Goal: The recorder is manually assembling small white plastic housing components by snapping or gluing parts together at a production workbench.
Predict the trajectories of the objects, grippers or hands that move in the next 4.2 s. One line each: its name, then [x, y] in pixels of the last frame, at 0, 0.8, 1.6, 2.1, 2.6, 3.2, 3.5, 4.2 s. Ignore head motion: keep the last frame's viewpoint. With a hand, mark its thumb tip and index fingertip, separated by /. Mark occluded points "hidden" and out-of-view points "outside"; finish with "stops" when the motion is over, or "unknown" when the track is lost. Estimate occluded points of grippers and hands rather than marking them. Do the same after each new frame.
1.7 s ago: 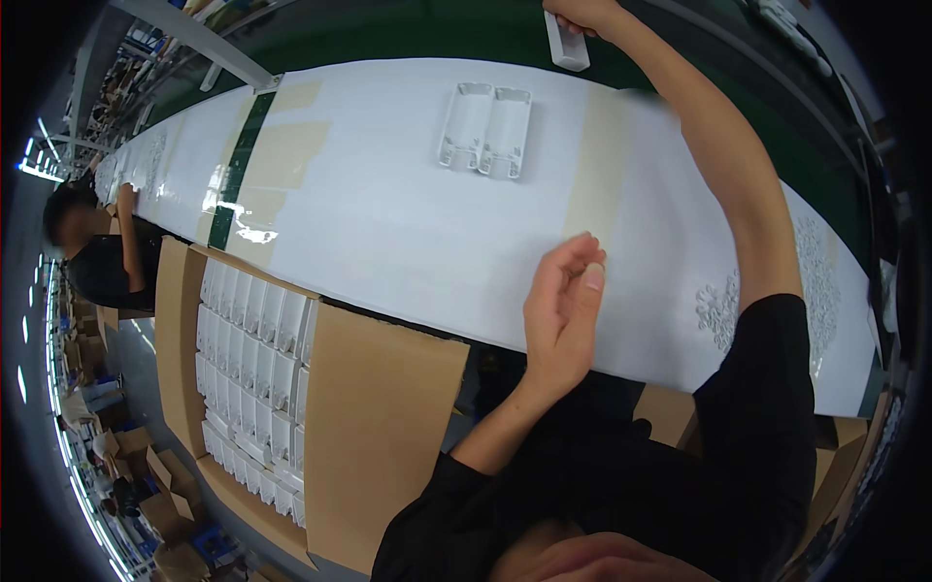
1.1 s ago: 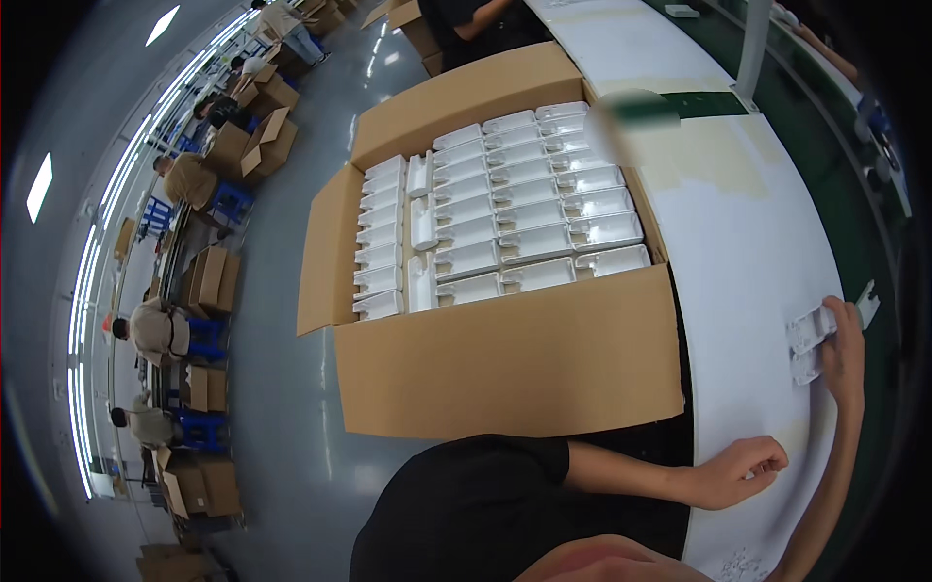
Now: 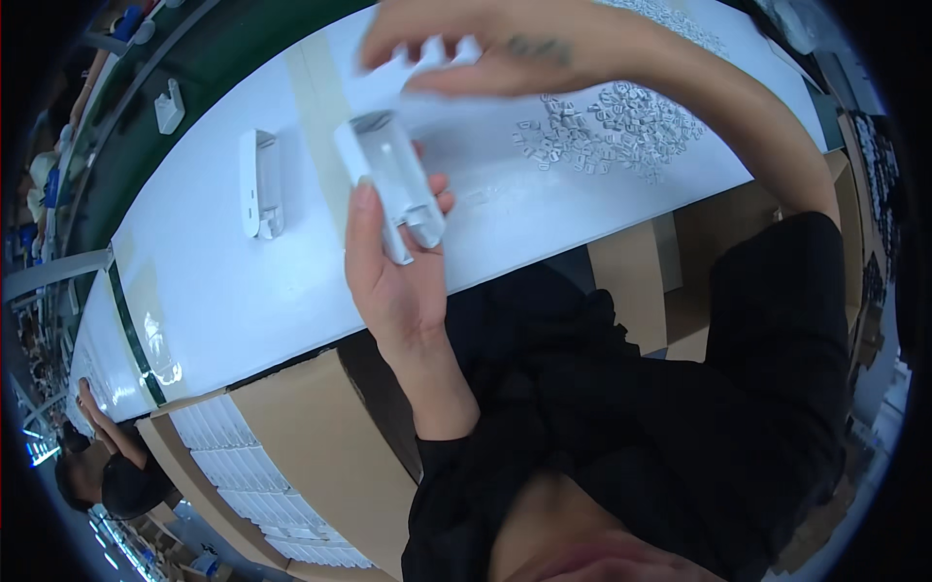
white plastic housing: [390, 182] [380, 195] [385, 194] [385, 186] [400, 181] [395, 171] [409, 167] [409, 168]
small white plastic clip: hidden hidden hidden hidden hidden [443, 192] [455, 200] [463, 203]
left hand: [362, 194]/[392, 150] [352, 215]/[362, 160] [353, 213]/[368, 158] [361, 205]/[371, 153] [398, 193]/[386, 151] [410, 179]/[386, 135] [420, 178]/[398, 133] [434, 174]/[400, 132]
right hand: [430, 89]/[432, 84] [598, 80]/[588, 73] [566, 77]/[568, 76] [554, 63]/[558, 61] [564, 64]/[566, 63] [454, 207]/[455, 214] [462, 215]/[462, 222] [470, 221]/[470, 220]

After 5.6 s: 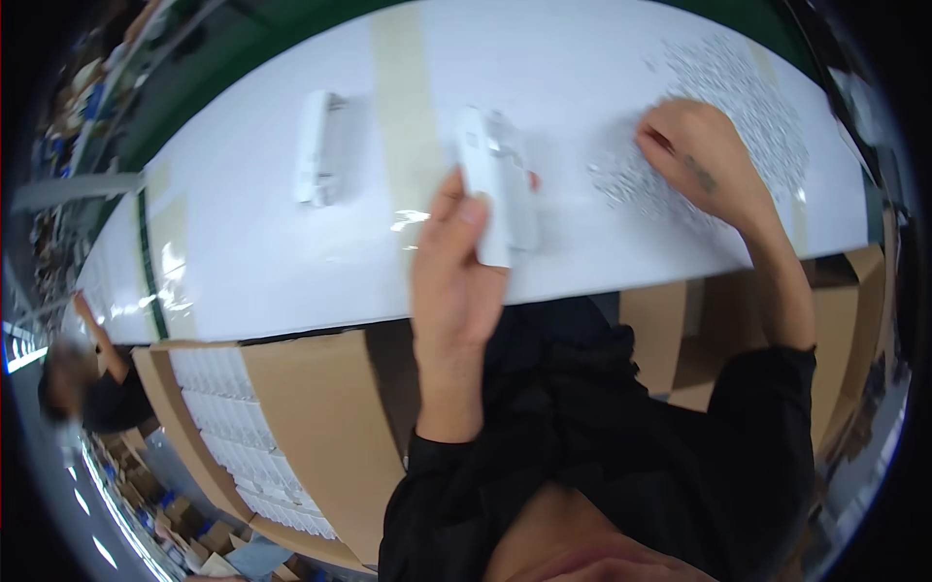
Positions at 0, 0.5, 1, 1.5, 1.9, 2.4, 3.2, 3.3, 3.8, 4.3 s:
white plastic housing: [495, 183] [466, 209] [392, 225] [240, 144] [251, 19] [204, 78] stops
white plastic housing: [317, 147] [317, 147] [317, 147] [317, 147] [317, 147] [321, 150] [427, 185] [426, 187] [517, 170] [520, 173]
small white plastic clip: hidden [511, 143] [485, 151] hidden hidden hidden hidden hidden hidden hidden
small white plastic clip: hidden hidden hidden hidden hidden hidden hidden hidden [535, 123] [543, 141]
left hand: [467, 203]/[479, 161] [490, 200]/[478, 160] [479, 204]/[470, 159] [420, 188]/[396, 160] [461, 216]/[450, 199] [416, 250]/[363, 227] [399, 208]/[437, 166] [392, 208]/[441, 160] [468, 167]/[524, 127] [507, 184]/[540, 157]
right hand: [651, 139]/[661, 141] [522, 159]/[517, 171] [487, 162]/[482, 168] [362, 77]/[369, 92] [233, 8]/[243, 11] [362, 96]/[331, 108] [634, 131]/[632, 125] [631, 129]/[632, 125] [578, 138]/[580, 135] [568, 157]/[564, 152]

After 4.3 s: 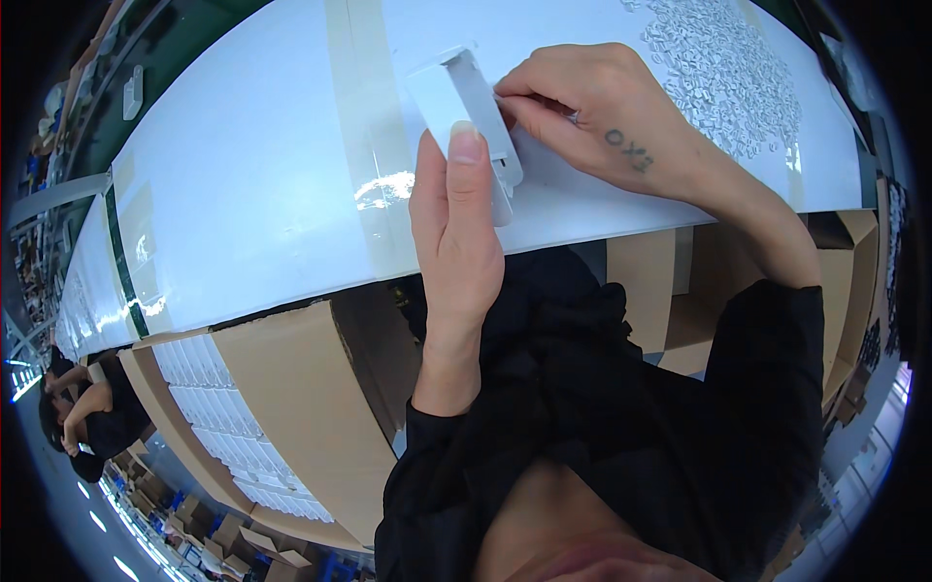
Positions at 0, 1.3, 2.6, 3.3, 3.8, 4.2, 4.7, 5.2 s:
white plastic housing: [466, 128] [451, 144] [484, 200] [501, 200] [410, 180] [423, 190] [416, 184] [401, 181]
small white plastic clip: [497, 95] [504, 177] [529, 203] hidden hidden hidden hidden hidden
left hand: [454, 140]/[494, 111] [454, 131]/[493, 112] [487, 222]/[497, 208] [482, 226]/[477, 191] [397, 186]/[384, 163] [431, 180]/[450, 141] [431, 177]/[437, 144] [420, 171]/[433, 145]
right hand: [524, 110]/[520, 105] [510, 196]/[502, 202] [554, 219]/[550, 212] [590, 159]/[591, 144] [567, 134]/[568, 129] [496, 158]/[482, 145] [497, 145]/[488, 138] [483, 143]/[463, 133]

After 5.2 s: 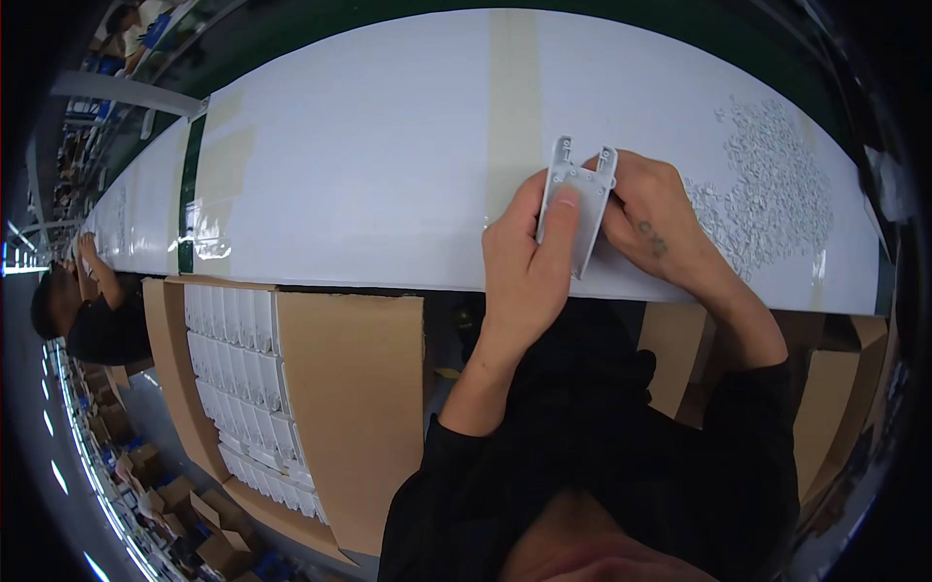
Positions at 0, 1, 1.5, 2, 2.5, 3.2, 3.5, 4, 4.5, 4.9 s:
white plastic housing: [575, 204] [561, 180] [564, 179] [567, 162] outside [218, 82] stops
row of white plastic housings: [232, 317] [232, 317] [232, 317] [232, 317] [232, 317] [250, 308] [241, 311] [162, 267] [360, 85] [345, 85]
small white plastic clip: hidden [619, 139] [582, 150] hidden hidden hidden hidden hidden hidden hidden
left hand: [566, 203]/[572, 187] [541, 180]/[553, 150] [578, 199]/[551, 142] [586, 189]/[554, 131] [536, 287]/[503, 240] [231, 306]/[207, 285] [212, 321]/[193, 301] [119, 259]/[109, 241] [325, 86]/[302, 73] [340, 89]/[324, 71]
right hand: [609, 198]/[595, 185] [621, 158]/[618, 161] [581, 170]/[577, 183] [591, 164]/[584, 172] outside [298, 315]/[266, 318] [269, 309]/[270, 311] [189, 238]/[191, 235] [447, 63]/[431, 71] [470, 44]/[450, 55]

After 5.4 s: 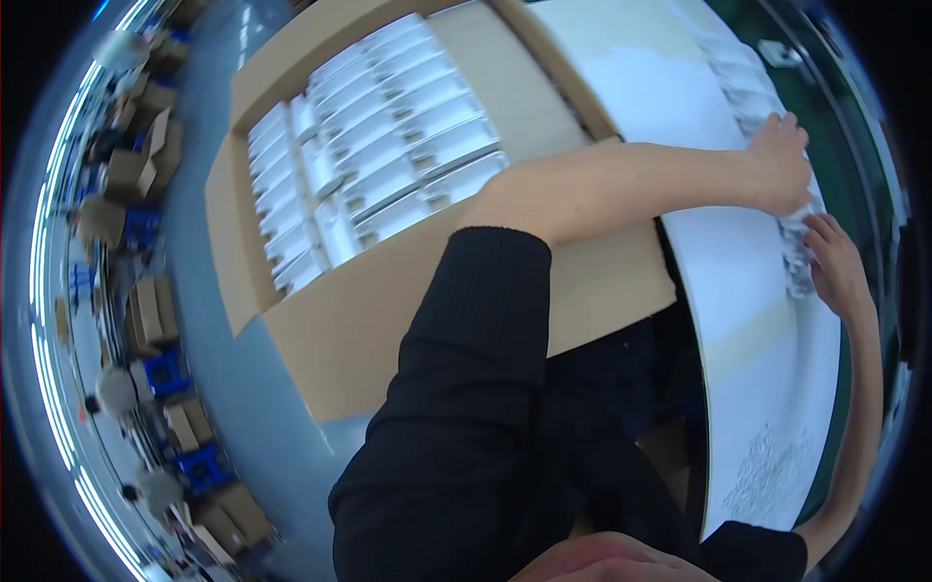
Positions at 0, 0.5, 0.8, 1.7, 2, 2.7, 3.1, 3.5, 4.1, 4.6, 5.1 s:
row of white plastic housings: [433, 105] [433, 105] [420, 117] [641, 111] [699, 181] [679, 147] stops
short row of white plastic housings: [347, 96] [347, 96] [347, 96] [347, 96] [347, 96] [347, 96] [334, 98] [367, 50] [715, 260] [736, 321] [737, 314]
short row of white plastic housings: [379, 185] [379, 185] [379, 185] [379, 185] [379, 185] [379, 185] [368, 178] [403, 145] [756, 289] [782, 297] [791, 300]
left hand: [792, 180]/[780, 152] [387, 70]/[388, 38] [388, 87]/[388, 53] [598, 43]/outside [680, 131]/[660, 80] [338, 108]/[339, 67] [332, 111]/[327, 72] [362, 57]/[355, 21] [674, 261]/[695, 154] [731, 353]/[749, 292] [501, 197]/[506, 172]
right hand: [819, 260]/[809, 245] [548, 175]/[517, 136] [467, 162]/[442, 134] [717, 201]/[701, 167] [750, 270]/[745, 239] [539, 225]/[515, 178] [390, 182]/[375, 160] [430, 142]/[405, 116] [784, 250]/[776, 215] [801, 327]/[800, 288] [797, 365]/[812, 339]

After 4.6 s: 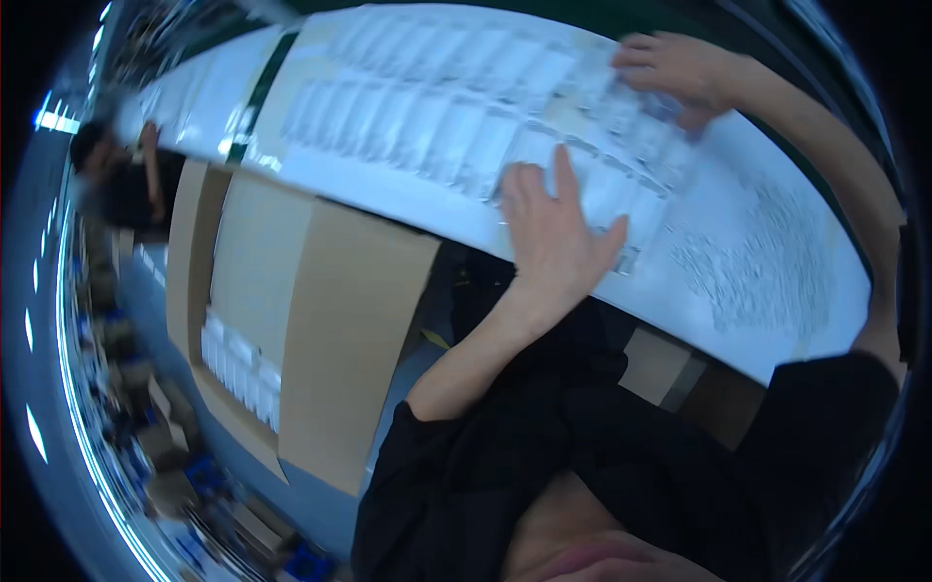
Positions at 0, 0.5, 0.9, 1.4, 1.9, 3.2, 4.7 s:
short row of white plastic housings: [585, 192] [548, 201] stops
pair of white plastic housings: [219, 393] [219, 393] [239, 334] [222, 322] [254, 326] [261, 222] hidden
left hand: [619, 221]/[567, 156] [309, 302]/[302, 282] [234, 330]/[237, 317] [208, 318]/[213, 297] [240, 319]/[242, 293] [252, 226]/[248, 221] [243, 107]/[244, 99]
right hand: [689, 113]/[642, 85] [709, 152]/[689, 111] [668, 219]/[653, 197] [650, 247]/[636, 231] [663, 231]/[649, 215] [704, 288]/[702, 277] [512, 123]/[516, 132]

